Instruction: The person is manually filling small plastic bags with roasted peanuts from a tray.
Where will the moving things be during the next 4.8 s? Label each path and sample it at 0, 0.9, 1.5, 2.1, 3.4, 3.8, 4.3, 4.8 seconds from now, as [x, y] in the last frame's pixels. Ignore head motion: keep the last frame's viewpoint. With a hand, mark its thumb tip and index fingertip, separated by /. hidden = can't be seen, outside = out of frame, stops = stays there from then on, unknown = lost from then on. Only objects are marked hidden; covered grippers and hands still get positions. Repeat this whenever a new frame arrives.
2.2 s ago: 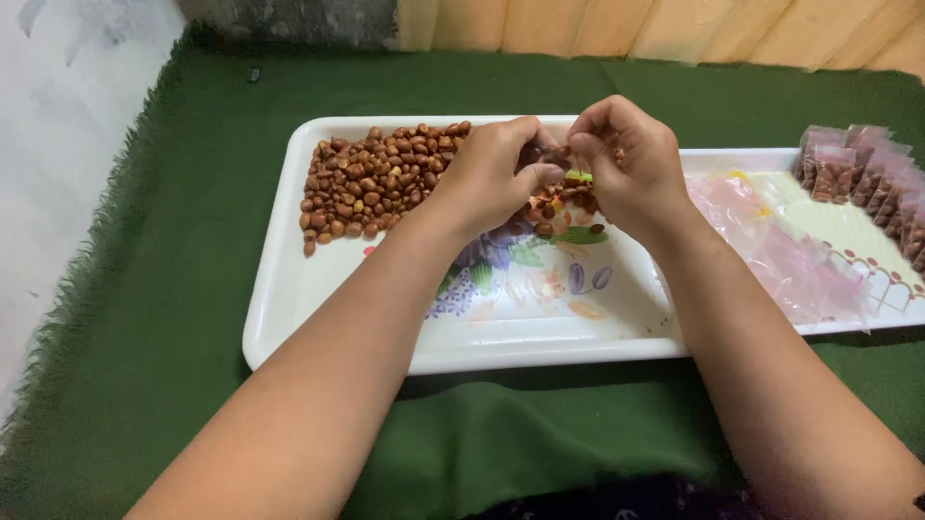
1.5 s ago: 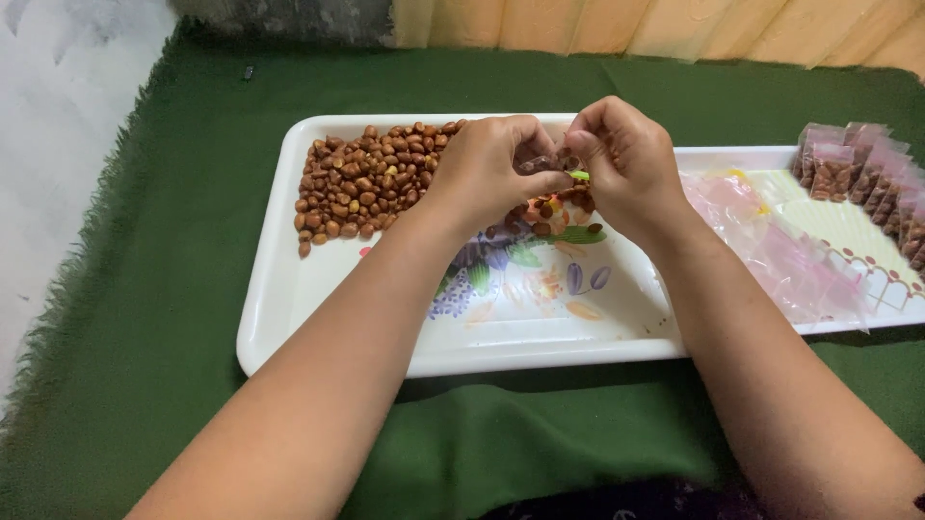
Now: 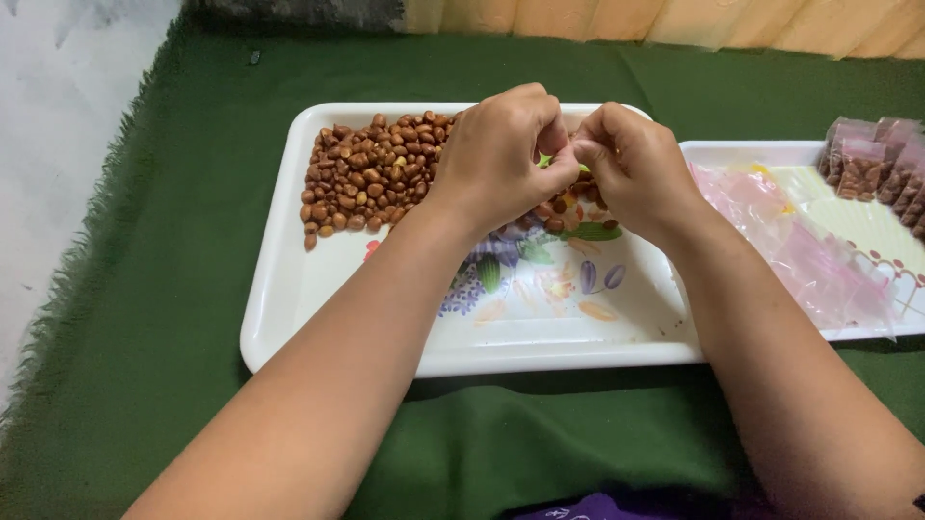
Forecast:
left hand: [562, 154]/[542, 158] [561, 124]/[549, 122] [567, 126]/[548, 128] [561, 137]/[548, 132] [559, 143]/[555, 147] [555, 139]/[554, 140] [550, 151]/[542, 150] [547, 142]/[544, 142]
right hand: [583, 153]/[587, 154] [594, 129]/[593, 128] [595, 130]/[597, 130] [584, 139]/[597, 146] [588, 144]/[590, 142] [605, 129]/[603, 117] [601, 131]/[601, 130] [589, 133]/[594, 127]

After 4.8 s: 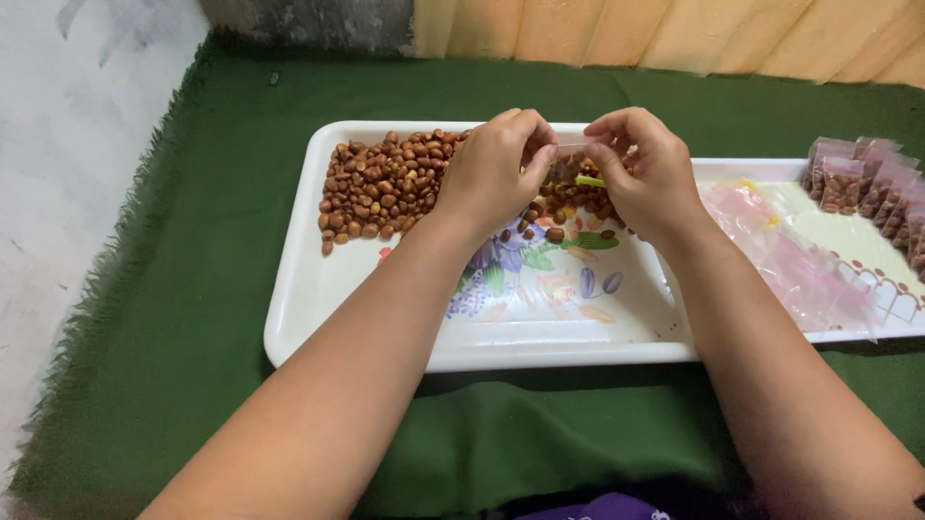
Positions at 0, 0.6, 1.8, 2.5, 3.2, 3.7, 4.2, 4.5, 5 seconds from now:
left hand: [547, 155]/[544, 155] [547, 151]/[546, 153] [548, 156]/[542, 162] [554, 158]/[550, 159] [556, 159]/[550, 157] [554, 159]/[549, 158] [553, 165]/[546, 162] [554, 161]/[547, 155] [560, 180]/[561, 167]
right hand: [585, 147]/[589, 142] [589, 150]/[591, 135] [583, 157]/[585, 151] [579, 156]/[584, 153] [578, 157]/[581, 154] [587, 156]/[589, 158] [567, 172]/[571, 161] [566, 183]/[571, 173] [565, 167]/[574, 161]

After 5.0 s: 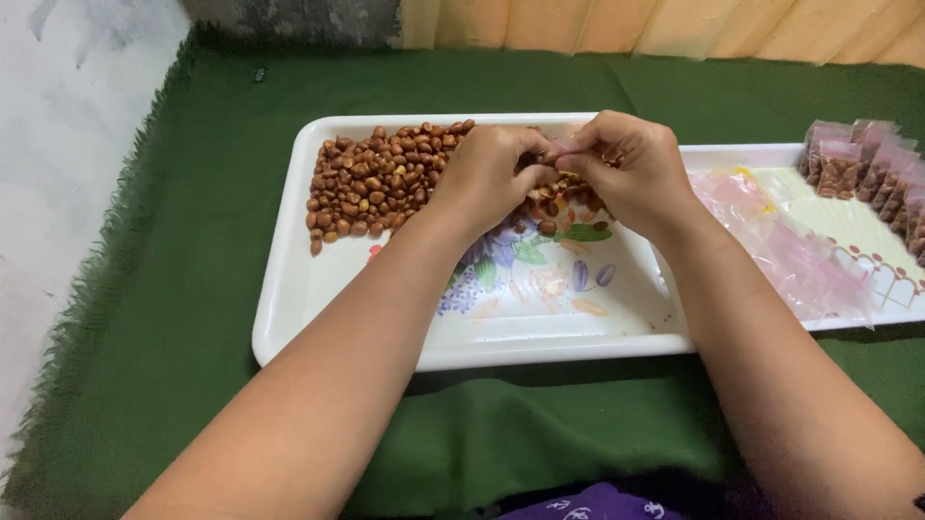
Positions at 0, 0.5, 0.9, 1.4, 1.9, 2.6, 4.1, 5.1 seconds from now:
small clear zip bag filled with peanuts: [554, 159] [553, 142] [555, 146] [559, 144] [550, 135] [548, 144] [543, 164] [546, 164]
left hand: [550, 175]/[551, 161] [548, 156]/[558, 151] [544, 157]/[560, 155] [550, 156]/[573, 151] [548, 152]/[552, 147] [556, 161]/[553, 154] [544, 145]/[535, 153] [552, 161]/[534, 155]
right hand: [555, 161]/[564, 154] [554, 152]/[560, 147] [550, 146]/[558, 142] [565, 136]/[579, 148] [572, 128]/[569, 118] [565, 132]/[566, 131] [563, 148]/[567, 153] [567, 145]/[568, 144]

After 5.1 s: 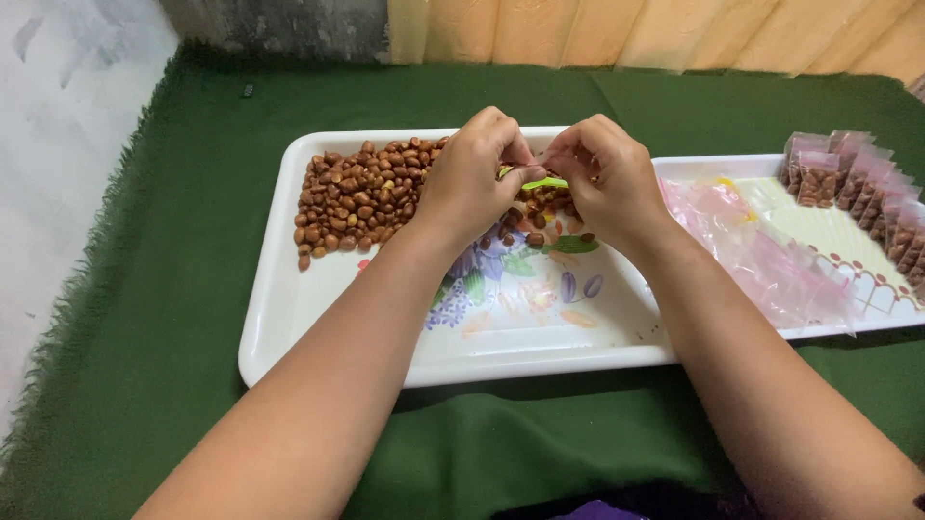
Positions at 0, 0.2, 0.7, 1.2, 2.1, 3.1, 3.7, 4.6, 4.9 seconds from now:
small clear zip bag filled with peanuts: [532, 179] [534, 179] [537, 176] [539, 183] [540, 180] [561, 152] [584, 129] [631, 157] [637, 157]
left hand: [537, 176]/[520, 171] [536, 172]/[523, 167] [531, 162]/[528, 167] [531, 164]/[531, 164] [533, 172]/[520, 169] [568, 159]/[568, 161] [612, 152]/[598, 143] [629, 139]/[626, 138] [633, 133]/[632, 134]
right hand: [552, 161]/[553, 160] [553, 161]/[555, 159] [552, 162]/[556, 160] [553, 158]/[556, 158] [550, 160]/[552, 161] [571, 124]/[578, 138] [613, 121]/[614, 119] [648, 146]/[647, 137] [656, 141]/[653, 137]

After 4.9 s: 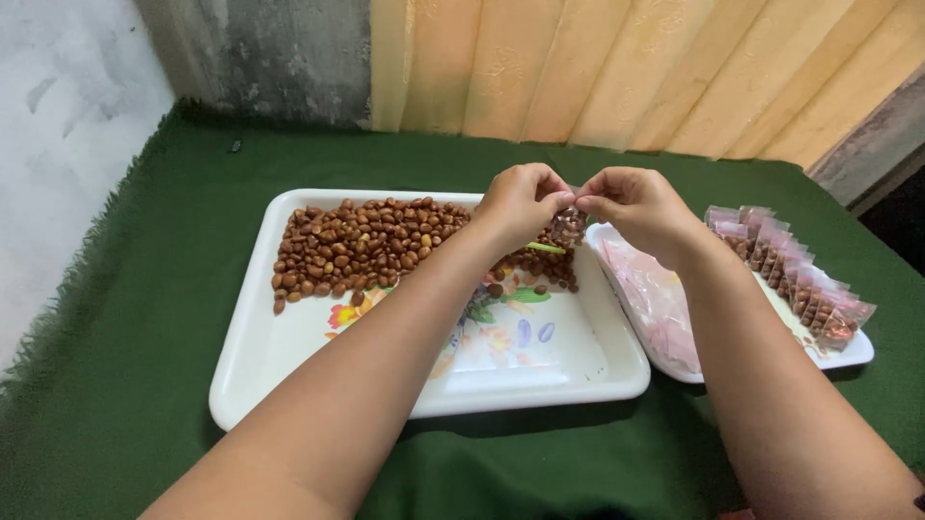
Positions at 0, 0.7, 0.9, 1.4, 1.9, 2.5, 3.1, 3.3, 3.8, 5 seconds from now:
small clear zip bag filled with peanuts: [568, 220] [585, 210] [609, 209] [724, 225] [746, 232] [721, 229] [742, 243] stops
small clear zip bag with pink strip: hidden hidden hidden hidden hidden hidden [791, 269] [793, 244] [765, 241] [642, 220]
left hand: [563, 201]/[563, 201] [594, 216]/[597, 216] [622, 212]/[625, 213] [719, 213]/[713, 216] [742, 222]/[749, 231] [726, 218]/[720, 220] [767, 209]/[758, 204] [798, 230]/[786, 234] [750, 230]/[747, 228] [667, 245]/[653, 211]
right hand: [582, 207]/[580, 204] [595, 195]/[595, 196] [619, 194]/[619, 194] [742, 218]/[732, 217] [793, 248]/[782, 249] [740, 293]/[740, 282] [790, 273]/[777, 273] [806, 253]/[793, 251] [786, 252]/[780, 247] [649, 210]/[657, 229]

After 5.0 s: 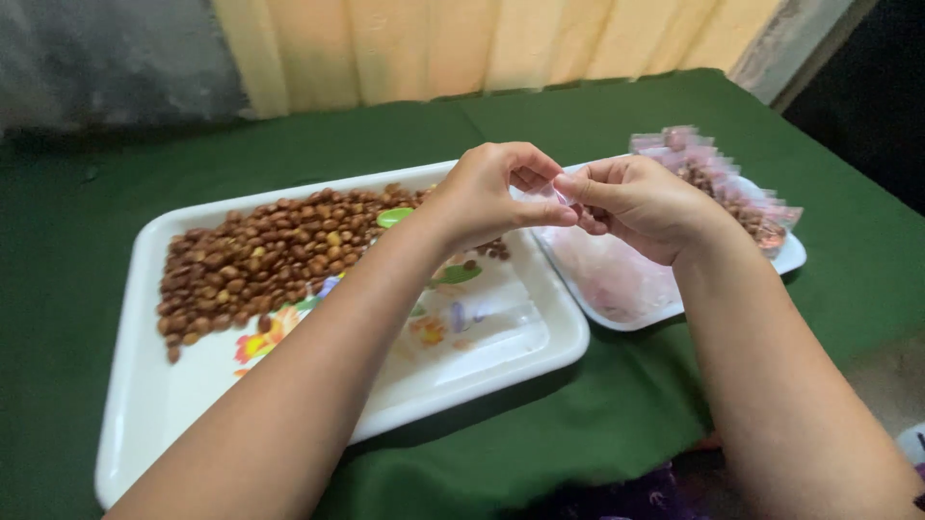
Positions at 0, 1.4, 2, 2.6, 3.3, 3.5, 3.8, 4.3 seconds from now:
small clear zip bag with pink strip: [549, 195] [396, 229] [393, 237] [375, 219] [379, 216] [384, 219] stops
green plastic spoon: [405, 217] [405, 217] [405, 217] [405, 217] [433, 235] [425, 225] [431, 221] [430, 204]
left hand: [575, 223]/[561, 183] [412, 247]/[404, 220] [412, 243]/[407, 229] [385, 222]/[373, 213] [390, 213]/[377, 207] [399, 220]/[383, 209] [399, 222]/[383, 217] [400, 225]/[391, 223]
right hand: [555, 183]/[566, 202] [410, 238]/[403, 244] [412, 226]/[399, 236] [468, 189]/[460, 224] [468, 243]/[462, 235] [464, 243]/[458, 238] [471, 233]/[464, 231] [471, 224]/[466, 222]

